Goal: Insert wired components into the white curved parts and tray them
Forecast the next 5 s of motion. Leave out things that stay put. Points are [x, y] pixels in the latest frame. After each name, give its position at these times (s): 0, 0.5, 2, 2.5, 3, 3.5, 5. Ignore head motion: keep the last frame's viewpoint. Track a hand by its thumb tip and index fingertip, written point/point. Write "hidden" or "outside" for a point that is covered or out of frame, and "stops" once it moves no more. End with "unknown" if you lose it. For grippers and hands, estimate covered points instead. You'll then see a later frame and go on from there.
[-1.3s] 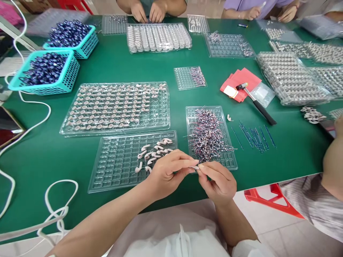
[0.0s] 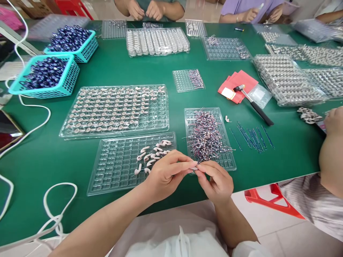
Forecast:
white curved plastic part: [193, 168] [192, 169] [198, 163] [195, 167] stops
left hand: [189, 168]/[200, 166] [188, 167]/[198, 158] [193, 171]/[196, 161] [195, 175]/[198, 163] [193, 171]/[197, 169] [190, 169]/[195, 168] [191, 170]/[198, 169]
right hand: [198, 172]/[196, 168] [197, 174]/[197, 167] [203, 166]/[202, 170] [200, 169]/[198, 167] [199, 173]/[197, 168] stops

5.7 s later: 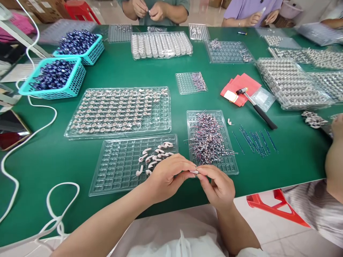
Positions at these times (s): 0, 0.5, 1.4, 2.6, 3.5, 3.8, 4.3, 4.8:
white curved plastic part: [195, 171] [194, 172] [194, 172] [198, 167] [194, 173] [171, 163] hidden hidden
left hand: [193, 173]/[200, 172] [193, 173]/[199, 172] [193, 174]/[197, 172] [192, 169]/[194, 168] [194, 178]/[197, 173] [170, 165]/[174, 162] [143, 142]/[144, 135] [148, 114]/[146, 116]
right hand: [200, 175]/[197, 172] [200, 175]/[196, 171] [199, 175]/[196, 171] [204, 168]/[202, 171] [199, 174]/[198, 177] [197, 177]/[194, 171] [200, 175]/[196, 173] [223, 171]/[220, 168]

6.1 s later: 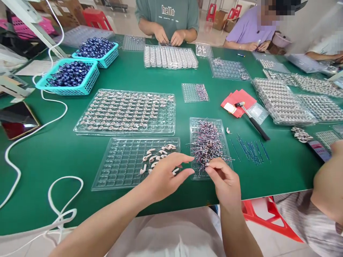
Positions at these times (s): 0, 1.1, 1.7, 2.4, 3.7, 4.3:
small wired component: [207, 166] [195, 173] [193, 172] [193, 171] [194, 175] [196, 178]
left hand: [191, 171]/[194, 162] [192, 173]/[193, 174] [189, 170]/[189, 175] [189, 170]/[192, 173] [192, 175]/[188, 178] [196, 179]/[190, 183]
right hand: [207, 168]/[207, 168] [199, 175]/[197, 174] [197, 175]/[195, 174] [195, 174]/[194, 172] [199, 176]/[198, 178] [204, 177]/[202, 180]

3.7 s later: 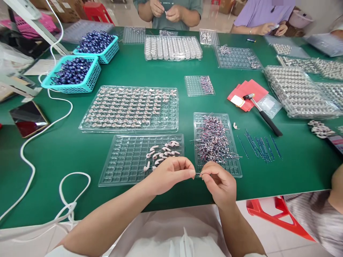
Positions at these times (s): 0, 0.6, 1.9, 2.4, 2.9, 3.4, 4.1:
small wired component: [198, 174] [200, 177] [205, 170] [211, 168] [207, 164] stops
left hand: [196, 174]/[192, 177] [200, 180]/[194, 182] [174, 126]/[171, 126] [197, 160]/[198, 157] [199, 164]/[198, 160] stops
right hand: [204, 175]/[202, 177] [209, 176]/[207, 179] [210, 171]/[208, 175] [215, 169]/[214, 171] [213, 167]/[211, 169] [211, 167]/[209, 169] [210, 168]/[208, 171]

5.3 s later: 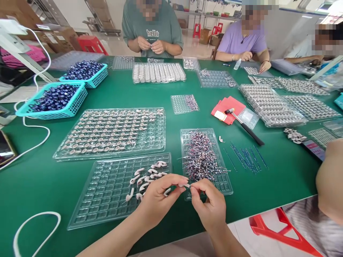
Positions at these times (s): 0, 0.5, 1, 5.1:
right hand: [194, 187]/[191, 191] [194, 189]/[192, 189] [192, 190]/[190, 188] outside

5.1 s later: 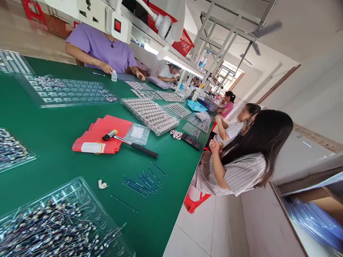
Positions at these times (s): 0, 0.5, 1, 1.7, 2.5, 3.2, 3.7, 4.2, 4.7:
right hand: [220, 134]/[213, 132] [152, 166]/[144, 166] unknown

